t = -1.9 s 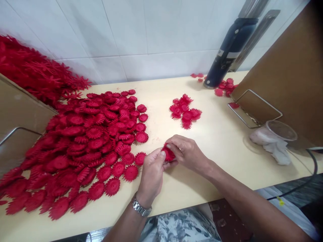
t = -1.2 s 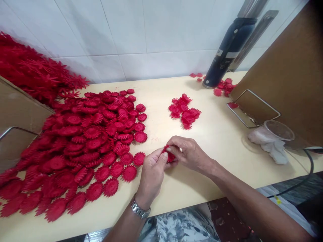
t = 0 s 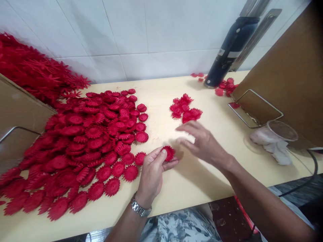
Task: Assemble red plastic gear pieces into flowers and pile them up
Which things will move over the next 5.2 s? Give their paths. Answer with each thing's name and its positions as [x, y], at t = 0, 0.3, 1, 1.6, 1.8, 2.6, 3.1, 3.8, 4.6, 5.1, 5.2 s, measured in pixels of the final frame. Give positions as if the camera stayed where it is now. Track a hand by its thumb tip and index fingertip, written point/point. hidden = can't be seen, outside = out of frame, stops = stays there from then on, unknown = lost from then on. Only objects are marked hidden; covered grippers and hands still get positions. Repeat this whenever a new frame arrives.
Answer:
stack of red gear-shaped petals: [168, 153] [170, 156] [169, 154] [162, 150] [161, 150] [165, 149] [166, 152] [170, 156] [170, 154] [167, 153] [165, 151]
left hand: [170, 149]/[173, 152] [172, 151]/[178, 154] [167, 149]/[173, 151] [161, 149]/[165, 143] [162, 148]/[166, 144] [163, 147]/[165, 150] [167, 152]/[168, 151] [168, 151]/[168, 156] [171, 150]/[170, 150] [167, 148]/[166, 146] [167, 147]/[166, 145]
right hand: [178, 138]/[176, 133] [168, 152]/[170, 155] [166, 150]/[167, 151] [166, 149]/[167, 148] [163, 157]/[164, 151] [176, 153]/[164, 151] [172, 149]/[173, 152] [175, 143]/[175, 148] [173, 145]/[175, 150] [172, 144]/[182, 156] [174, 141]/[187, 153]

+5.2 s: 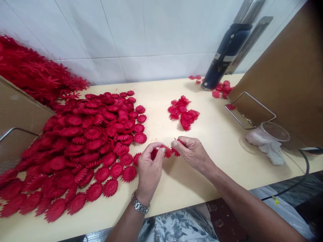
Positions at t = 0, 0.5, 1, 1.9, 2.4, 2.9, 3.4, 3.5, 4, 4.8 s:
stack of red gear-shaped petals: [163, 152] [166, 159] [166, 154] [167, 154] [158, 151] [161, 143] [162, 143] [161, 141] [147, 159] [145, 163]
thin red gear-shaped petal: hidden hidden hidden [182, 153] [188, 148] [185, 136] [181, 152] [183, 140] hidden hidden
thin red gear-shaped petal: hidden hidden hidden hidden hidden hidden hidden [173, 131] [174, 124] [174, 124]
left hand: [165, 148]/[164, 147] [177, 155]/[179, 159] [164, 154]/[164, 161] [171, 153]/[171, 158] [163, 152]/[161, 157] [162, 146]/[163, 155] [163, 143]/[166, 151] [165, 138]/[167, 147] [147, 146]/[149, 146] [152, 161]/[151, 154]
right hand: [171, 142]/[184, 154] [173, 147]/[182, 160] [174, 151]/[174, 156] [179, 144]/[189, 156] [185, 137]/[196, 151] [184, 126]/[184, 131] [173, 143]/[174, 147] [178, 128]/[178, 134] [172, 156]/[169, 160] [181, 122]/[175, 119]

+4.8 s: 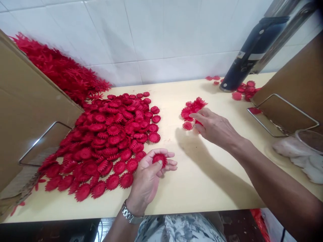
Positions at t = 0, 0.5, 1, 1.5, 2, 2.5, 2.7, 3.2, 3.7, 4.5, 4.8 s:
stack of red gear-shaped petals: [159, 161] [165, 164] [173, 166] [178, 162] [169, 162] [179, 157] [183, 156] [180, 161] [179, 158] [171, 158] [170, 159]
left hand: [166, 159]/[166, 153] [171, 157]/[172, 157] [173, 153]/[183, 157] [180, 159]/[182, 155] [177, 155]/[172, 158] unknown
right hand: [197, 124]/[190, 120] [187, 147]/[181, 146] [173, 165]/[174, 159] [179, 156]/[173, 153] [217, 150]/[211, 144] [298, 147]/[297, 145] [303, 145]/[309, 139] [177, 183]/[172, 163] [179, 159]/[177, 155] [173, 158]/[169, 157] [177, 156]/[169, 156]

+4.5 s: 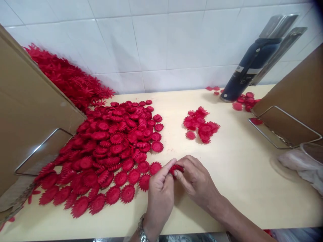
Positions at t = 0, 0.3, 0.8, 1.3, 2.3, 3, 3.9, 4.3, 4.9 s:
stack of red gear-shaped petals: [176, 170] [174, 171] [172, 176] [168, 173] [171, 174] [176, 178] [178, 174] [172, 173] [170, 172]
left hand: [172, 173]/[175, 159] [171, 175]/[173, 160] [174, 173]/[179, 162] [168, 168]/[170, 165] [169, 170]/[171, 165] [173, 174]/[176, 164] [173, 174]/[176, 166] [170, 169]/[173, 162] [167, 168]/[167, 168]
right hand: [178, 170]/[174, 169] [182, 168]/[173, 167] [178, 170]/[170, 169] [204, 136]/[201, 136] [203, 138]/[200, 139] [180, 172]/[179, 176] [177, 171]/[179, 175] [178, 169]/[174, 170] [203, 139]/[201, 141]

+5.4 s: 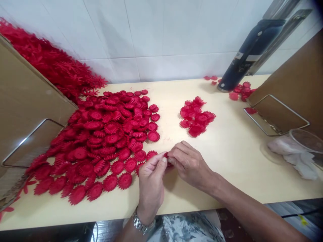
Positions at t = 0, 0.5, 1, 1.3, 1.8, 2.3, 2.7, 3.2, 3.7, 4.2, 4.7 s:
stack of red gear-shaped petals: [168, 159] [167, 160] [163, 163] [163, 163] [172, 166] [164, 160] [172, 159] [172, 162] [168, 161] [172, 161] [170, 163]
left hand: [168, 157]/[170, 152] [168, 158]/[166, 154] [164, 155]/[166, 160] [161, 154]/[161, 168] [168, 158]/[171, 170] [167, 157]/[167, 164] [169, 156]/[174, 161] [169, 160]/[174, 164] [163, 158]/[167, 165] [168, 161]/[172, 159] [167, 161]/[171, 158]
right hand: [172, 155]/[170, 163] [172, 162]/[165, 161] [184, 152]/[179, 153] [183, 154]/[178, 156] [175, 158]/[176, 163] [197, 134]/[195, 138] [176, 154]/[178, 150] [177, 157]/[169, 161] [198, 127]/[193, 122] [171, 159]/[173, 167] [171, 157]/[172, 161]

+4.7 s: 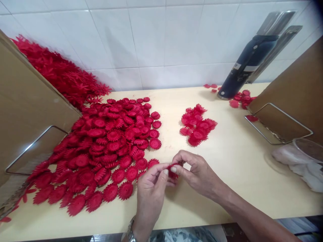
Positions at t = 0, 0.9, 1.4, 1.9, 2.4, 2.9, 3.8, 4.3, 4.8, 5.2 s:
stack of red gear-shaped petals: [173, 172] [169, 177] [169, 175] [172, 177] [168, 176] [174, 172] [174, 174] [171, 167] [179, 165] [185, 166]
left hand: [170, 170]/[173, 167] [167, 168]/[169, 181] [165, 169]/[167, 176] [168, 168]/[172, 179] [164, 169]/[165, 182] [169, 173]/[173, 175] [173, 171]/[171, 173] [179, 166]/[173, 164] [191, 164]/[177, 156] [182, 157]/[186, 156]
right hand: [173, 166]/[175, 171] [170, 173]/[176, 175] [201, 133]/[198, 134] [169, 173]/[175, 175] [170, 179]/[171, 176] [174, 172]/[172, 163] [176, 170]/[180, 178] [273, 149]/[269, 140] [299, 152]/[302, 148] [222, 178]/[210, 162]

